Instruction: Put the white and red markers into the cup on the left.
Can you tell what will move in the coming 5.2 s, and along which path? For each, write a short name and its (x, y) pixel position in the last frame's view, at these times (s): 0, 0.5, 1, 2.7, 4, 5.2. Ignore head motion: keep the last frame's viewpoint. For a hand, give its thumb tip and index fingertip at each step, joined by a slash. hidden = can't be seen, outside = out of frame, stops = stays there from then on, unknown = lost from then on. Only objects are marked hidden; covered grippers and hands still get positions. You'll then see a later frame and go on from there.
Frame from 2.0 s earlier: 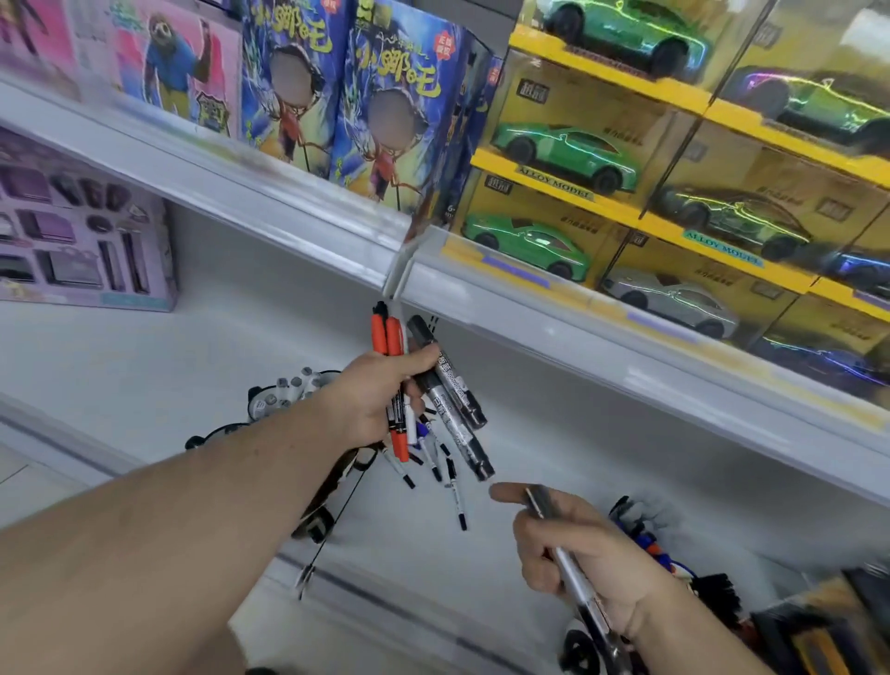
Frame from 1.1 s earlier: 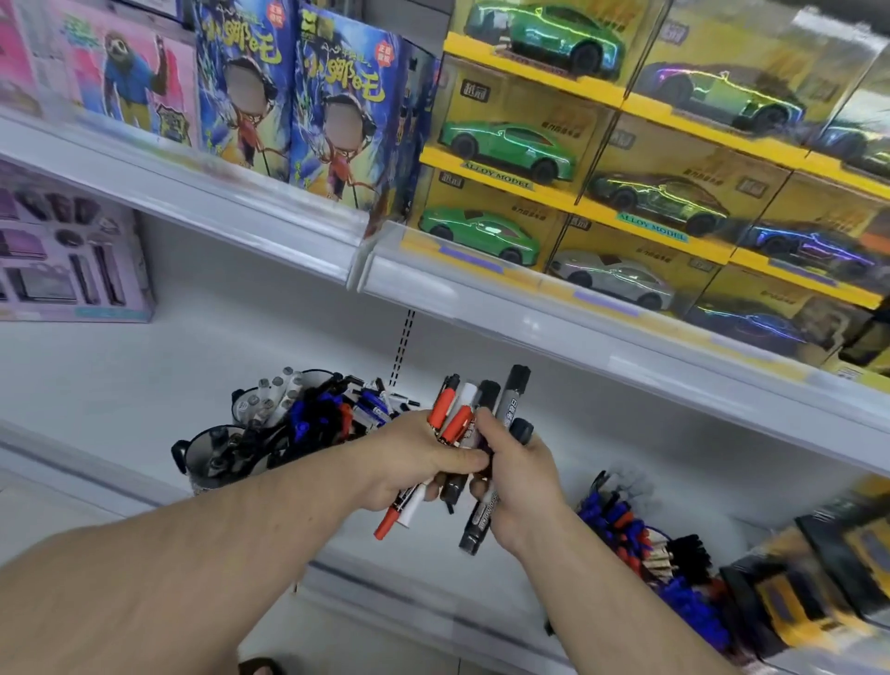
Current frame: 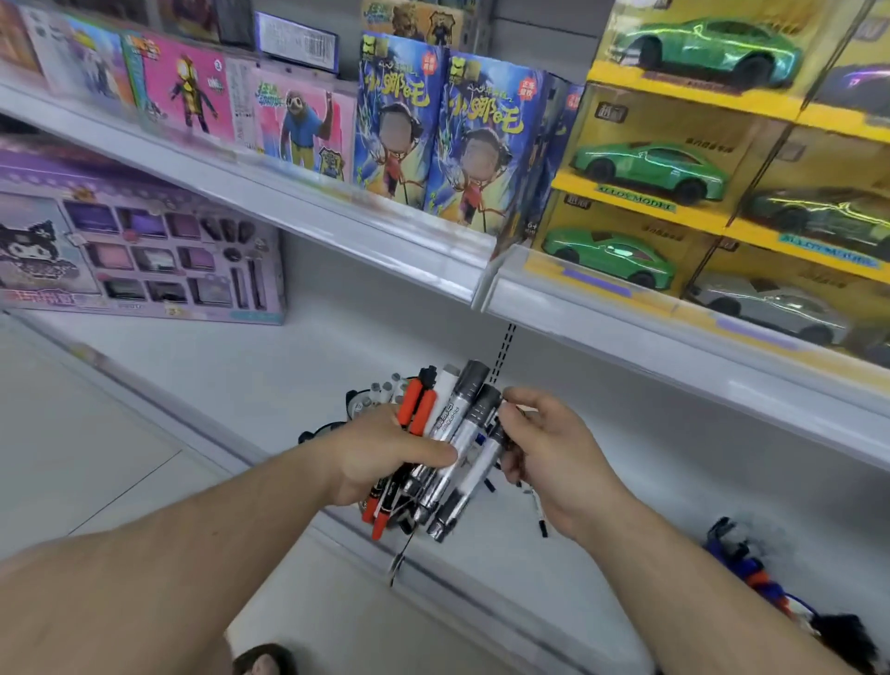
pair of red markers: (398, 452) (342, 418) (268, 363) (330, 431) (304, 418) (300, 450)
thick grey marker: (467, 483) (449, 457) (365, 414) hidden hidden hidden
thick grey marker: (459, 448) (444, 437) (364, 397) hidden hidden hidden
thick grey marker: (446, 425) (395, 399) (307, 331) (374, 408) (441, 426) hidden
white marker: (428, 418) (375, 398) (292, 327) (365, 403) (337, 383) (334, 432)
left hand: (457, 459)/(439, 418) (396, 440)/(391, 432) (321, 353)/(312, 349) (377, 439)/(363, 433) (355, 402)/(347, 404) (344, 453)/(340, 453)
right hand: (498, 406)/(494, 397) (492, 411)/(478, 415) (383, 380)/(382, 377) (385, 423)/(374, 425) (491, 412)/(488, 405) unknown

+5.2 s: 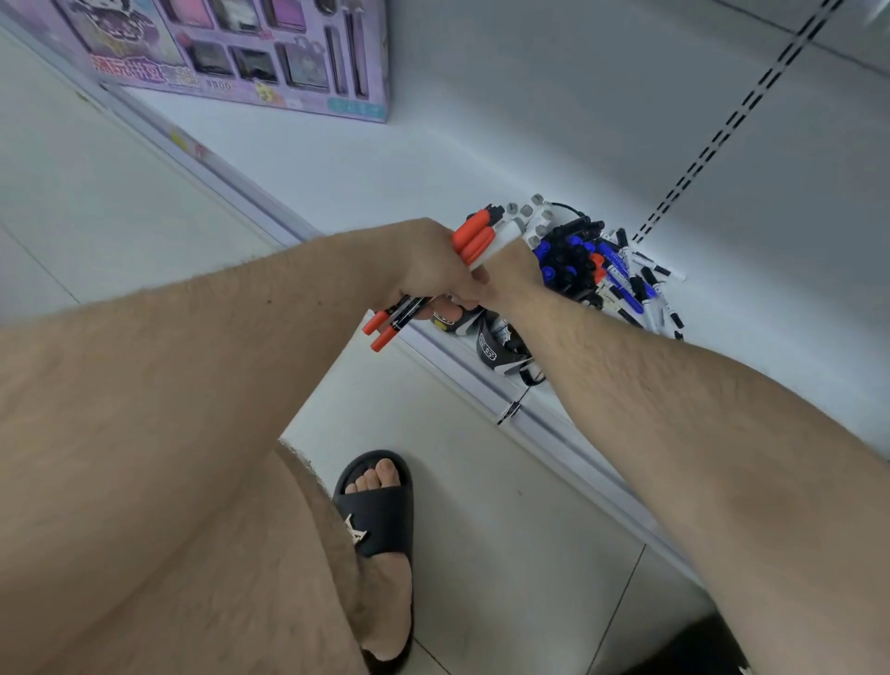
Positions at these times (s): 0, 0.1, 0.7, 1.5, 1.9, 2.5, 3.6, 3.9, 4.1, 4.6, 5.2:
pair of red markers: (430, 281) (430, 281) (490, 298) (407, 224) (424, 232) (464, 234) (463, 250) (460, 247) (460, 251) (522, 303) (756, 444)
white marker: (473, 263) (477, 261) (534, 286) (619, 202) (534, 215) hidden hidden hidden hidden hidden hidden
black-capped white marker: hidden hidden hidden (412, 212) (428, 221) (468, 222) (558, 266) (526, 295) hidden hidden hidden
left hand: (486, 292)/(476, 290) (484, 293)/(476, 291) (565, 293)/(559, 306) (474, 193)/(444, 221) (456, 213)/(483, 218) (510, 220)/(540, 228) (518, 221)/(524, 243) (516, 219)/(521, 240) (516, 224)/(521, 243) (601, 302)/(587, 317) (787, 445)/(774, 468)

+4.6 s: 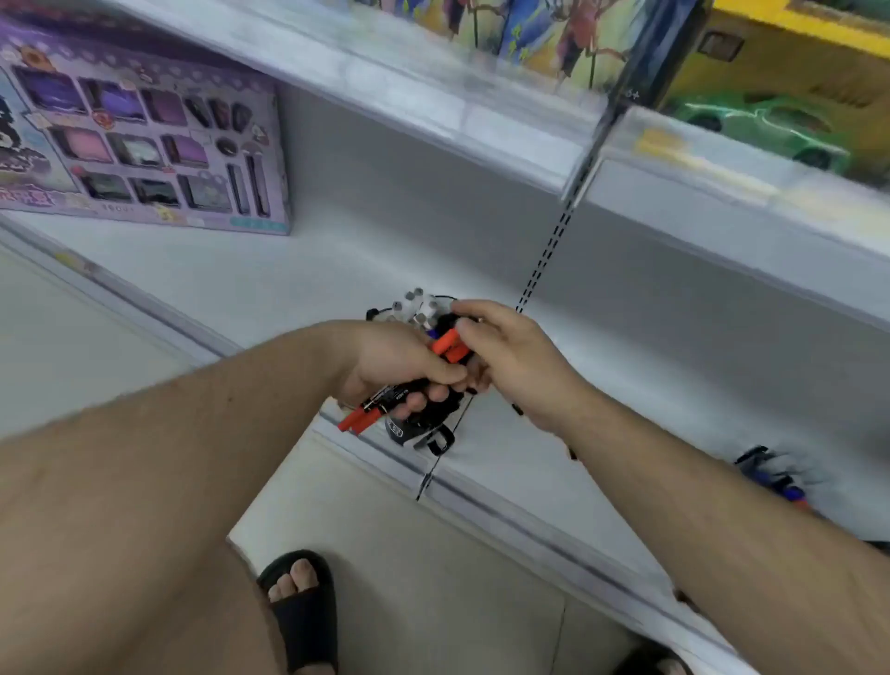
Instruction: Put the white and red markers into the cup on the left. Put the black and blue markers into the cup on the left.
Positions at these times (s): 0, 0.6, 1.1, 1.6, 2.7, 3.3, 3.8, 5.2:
pair of red markers: (405, 383) (596, 471) (643, 500) (623, 496) hidden hidden hidden hidden
left hand: (466, 374)/(457, 388) (616, 468)/(612, 489) (660, 511)/(647, 518) (626, 509)/(609, 516) (746, 469)/(732, 445) (616, 391)/(620, 385) (515, 358)/(516, 353) (538, 386)/(536, 390)
right hand: (461, 326)/(446, 315) (663, 458)/(657, 452) (716, 499)/(711, 494) (691, 490)/(688, 483) (855, 496)/(823, 495) (718, 428)/(700, 425) (542, 396)/(574, 384) (576, 434)/(581, 429)

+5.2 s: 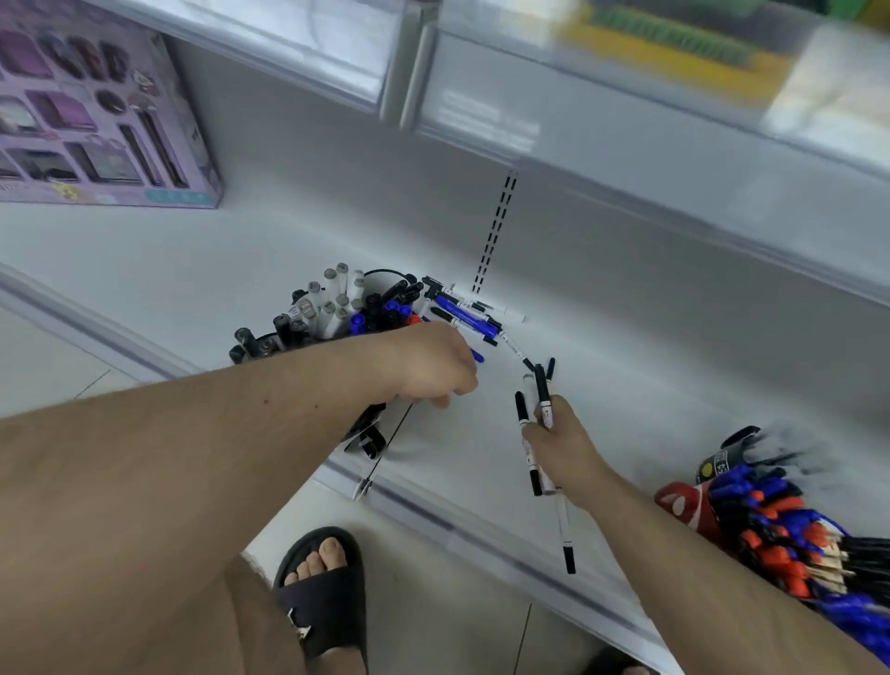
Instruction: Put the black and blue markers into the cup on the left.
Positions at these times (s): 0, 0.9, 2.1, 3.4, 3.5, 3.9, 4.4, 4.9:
bunch of black markers: (537, 431) (550, 420) (482, 428) (330, 323) (315, 316) (296, 322) (315, 333) (365, 353)
white marker: hidden hidden (471, 455) (332, 348) (316, 339) (298, 339) (317, 346) (359, 376)
bunch of black-capped white markers: hidden hidden hidden hidden hidden hidden (461, 362) (471, 396)
left hand: (464, 383)/(462, 387) (602, 390)/(575, 408) (542, 423)/(525, 427) (366, 309)/(356, 307) (356, 297)/(345, 299) (331, 306)/(318, 303) (352, 317)/(340, 312) (401, 350)/(397, 339)
right hand: (530, 429)/(534, 423) (538, 448)/(528, 401) (599, 349)/(572, 363) (471, 343)/(466, 328) (458, 342)/(455, 309) (426, 353)/(414, 311) (468, 394)/(462, 367) (454, 394)/(515, 386)

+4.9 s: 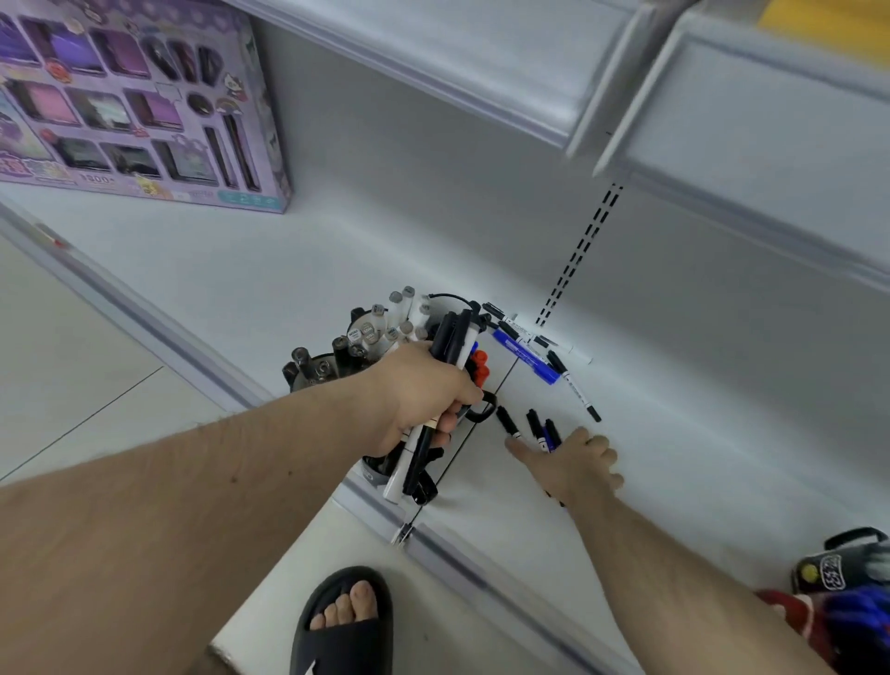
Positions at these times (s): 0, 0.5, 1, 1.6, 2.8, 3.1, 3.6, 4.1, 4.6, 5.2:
bunch of black markers: (434, 399) (463, 433) (527, 500) outside (434, 489) (308, 400) (231, 323) (226, 327) (177, 369) (89, 450)
white marker: (426, 425) (454, 448) (523, 509) outside (433, 531) (307, 439) (238, 356) (233, 362) (195, 397) (116, 495)
blue marker: (553, 443) (587, 577) (617, 523) outside (465, 559) (338, 458) (261, 360) (266, 362) (237, 397) (178, 481)
bunch of black-capped white markers: (528, 443) (565, 501) (670, 496) outside (552, 495) (520, 415) (391, 405) hidden hidden hidden
black-capped white marker: hidden hidden hidden hidden (514, 515) (384, 399) (332, 346) (287, 300) (285, 348) (523, 530)
left hand: (474, 399)/(474, 389) (492, 432)/(488, 427) (590, 487)/(576, 493) outside (548, 533)/(575, 499) (404, 430)/(399, 442) (303, 325)/(315, 315) (319, 318)/(316, 326) (276, 387)/(308, 372) (197, 544)/(317, 461)
right hand: (512, 439)/(579, 436) (568, 505)/(571, 503) (658, 465)/(662, 488) outside (601, 357)/(596, 348) (575, 321)/(582, 296) (400, 374)/(408, 337) (358, 427)/(393, 406) (389, 266)/(353, 278) (463, 288)/(425, 290)

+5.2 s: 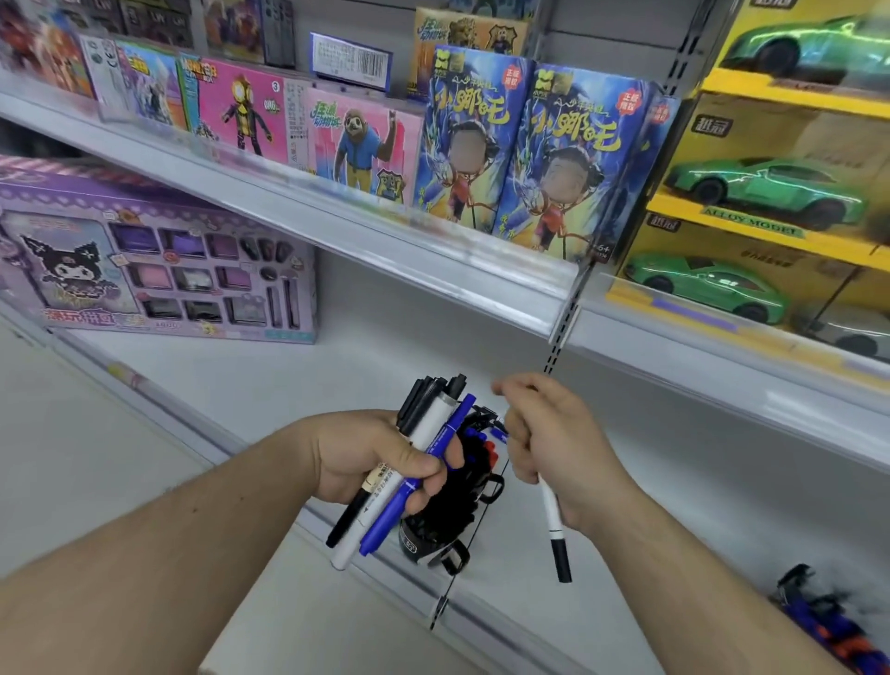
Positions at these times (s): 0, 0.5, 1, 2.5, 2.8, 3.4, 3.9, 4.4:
bunch of black markers: (382, 462) (374, 480) (418, 481) (349, 432) (353, 430) (387, 441) (408, 473) (342, 444)
white marker: (394, 480) (376, 503) (425, 500) (349, 458) (361, 448) (400, 456) (418, 491) (467, 425)
blue marker: (417, 473) (405, 497) (448, 489) (379, 432) (389, 426) (429, 435) (533, 450) (556, 451)
black-capped white marker: (551, 504) (568, 468) (523, 498) (427, 488) hidden hidden hidden hidden
black-capped white marker: (434, 425) (491, 415) (488, 468) (420, 486) hidden hidden hidden hidden
left hand: (445, 484)/(461, 469) (428, 511)/(440, 503) (479, 468)/(481, 475) (403, 422)/(399, 419) (412, 411)/(418, 413) (442, 420)/(462, 418) (473, 449)/(482, 463) (387, 405)/(384, 434)
right hand: (508, 392)/(491, 393) (552, 378)/(537, 376) (530, 407)/(519, 416) (433, 470)/(437, 477) (438, 494)/(421, 484) (454, 374)/(446, 383) (488, 392)/(490, 400) (537, 399)/(522, 407)

